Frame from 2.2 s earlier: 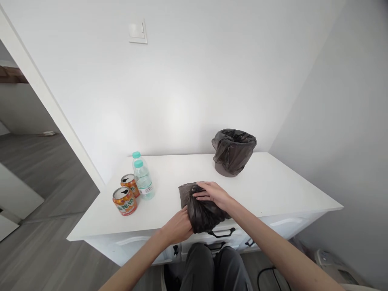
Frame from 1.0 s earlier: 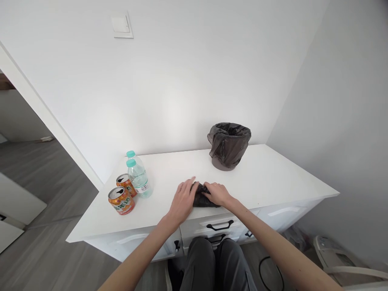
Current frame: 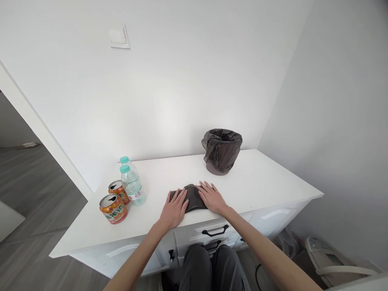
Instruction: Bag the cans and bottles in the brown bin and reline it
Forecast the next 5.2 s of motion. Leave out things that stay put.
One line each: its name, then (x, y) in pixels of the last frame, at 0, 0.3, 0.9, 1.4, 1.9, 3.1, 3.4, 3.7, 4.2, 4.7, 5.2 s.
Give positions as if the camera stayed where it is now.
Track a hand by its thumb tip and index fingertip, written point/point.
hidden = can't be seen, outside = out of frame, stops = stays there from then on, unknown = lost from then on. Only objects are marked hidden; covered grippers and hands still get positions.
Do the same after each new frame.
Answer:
folded dark trash bag: (192, 198) (190, 199) (197, 200) (237, 191) hidden hidden (246, 188) stops
brown plastic bin: (221, 154) (221, 154) (221, 154) (221, 154) (221, 154) (221, 154) (221, 154) (221, 154) (221, 157) (197, 174) (189, 184)
translucent dark bin liner: (221, 145) (221, 145) (221, 145) (221, 145) (221, 145) (221, 145) (221, 145) (221, 145) (220, 149) (195, 163) (185, 174)
left hand: (188, 204)/(189, 191) (182, 208)/(185, 195) (175, 207)/(175, 193) (177, 207)/(174, 196) (177, 208)/(175, 197) stops
right hand: (200, 193)/(196, 186) (198, 195)/(196, 186) (187, 208)/(187, 196) (229, 198)/(227, 188) unknown

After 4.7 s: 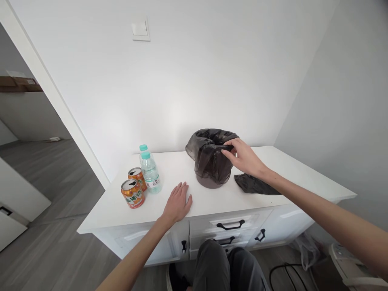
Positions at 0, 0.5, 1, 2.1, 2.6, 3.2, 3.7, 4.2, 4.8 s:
brown plastic bin: (213, 161) (207, 168) stops
translucent dark bin liner: (211, 150) (204, 158) (207, 156) stops
clear bottle with teal cap: (151, 174) (151, 174) (151, 174) (151, 174) (151, 174) (151, 174) (151, 174) (153, 172) (162, 146)
left hand: (191, 197)/(190, 186) (191, 196)/(189, 187) (192, 196)/(189, 184) (192, 195)/(190, 182) (192, 195)/(191, 182) (186, 204)/(187, 194) (150, 154)/(149, 148) (157, 158)/(152, 150) (169, 132)/(154, 119)
right hand: (222, 150)/(223, 147) (228, 161)/(226, 151) (235, 186)/(234, 191) (235, 186)/(233, 191) stops

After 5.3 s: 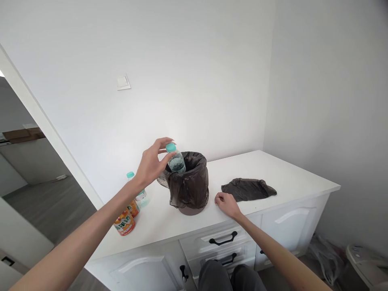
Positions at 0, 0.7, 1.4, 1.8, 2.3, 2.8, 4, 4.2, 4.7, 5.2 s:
clear bottle with teal cap: (138, 192) (138, 192) (138, 192) (134, 177) (180, 160) hidden hidden hidden hidden hidden
left hand: (176, 153)/(172, 141) (183, 164)/(180, 160) (141, 169)/(137, 162) (136, 170)/(136, 165) (178, 152)/(179, 147) (182, 157)/(187, 158) (139, 201)/(140, 198) (141, 201)/(140, 197) stops

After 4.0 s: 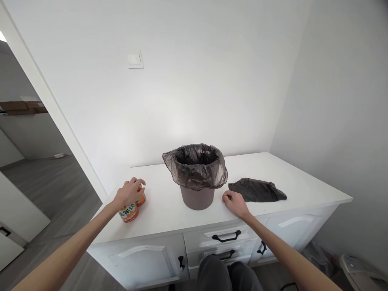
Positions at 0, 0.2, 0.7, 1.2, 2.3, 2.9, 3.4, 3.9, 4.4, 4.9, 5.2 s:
orange soda can: (139, 196) (141, 196) (142, 196) (142, 196) (142, 195) (145, 178) (192, 145) (200, 162) (200, 162) hidden hidden
orange soda can: (128, 211) (128, 211) (128, 211) (128, 211) (128, 211) (128, 211) (128, 211) (128, 211) (132, 205) (159, 153) (197, 152)
left hand: (144, 189)/(144, 186) (145, 189)/(144, 185) (147, 193)/(144, 185) (148, 191)/(144, 186) (148, 193)/(145, 186) (150, 176)/(146, 167) (198, 146)/(192, 132) (203, 143)/(198, 139) (143, 202)/(138, 189) (156, 154)/(147, 142) (199, 149)/(190, 137)

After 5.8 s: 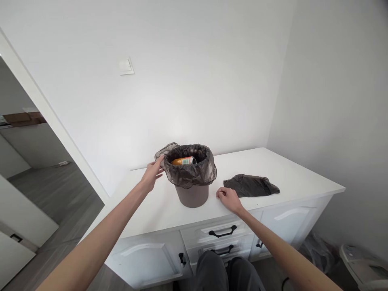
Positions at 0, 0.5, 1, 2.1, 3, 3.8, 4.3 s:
translucent dark bin liner: (189, 169) (188, 168) (184, 154) (185, 148) (117, 93) (120, 198) (131, 227)
orange soda can: (184, 162) (184, 162) (182, 156) hidden hidden (139, 196) (154, 206)
right hand: (219, 195)/(217, 198) (208, 150)/(211, 149) (206, 124)/(207, 119) (206, 124)/(209, 122) (188, 33)/(197, 29) (169, 165)/(163, 155) (187, 199)/(197, 212)

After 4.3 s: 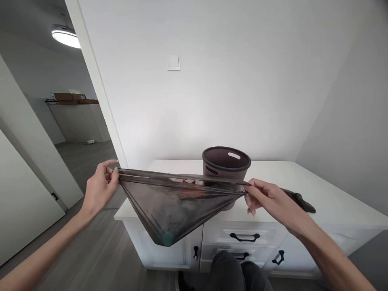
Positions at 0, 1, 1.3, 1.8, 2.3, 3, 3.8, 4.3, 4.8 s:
translucent dark bin liner: (176, 202) (194, 219) (194, 211) (195, 198) (193, 212) (191, 213) (195, 216) (196, 219) (193, 213)
orange soda can: (190, 190) (194, 195) (198, 193) (198, 191) (201, 195) hidden hidden hidden hidden
left hand: (120, 171)/(119, 162) (160, 224)/(145, 196) (151, 198)/(158, 198) (144, 173)/(147, 183) (171, 179)/(170, 193) (201, 206)/(201, 205) (193, 196)/(192, 200) (187, 188)/(181, 208) (191, 199)/(199, 202)
right hand: (242, 187)/(251, 201) (254, 190)/(244, 189) (253, 186)/(244, 185) (256, 175)/(254, 187) (217, 197)/(227, 211) (201, 209)/(193, 203) (207, 201)/(207, 214) (208, 187)/(200, 194) (177, 230)/(178, 200)

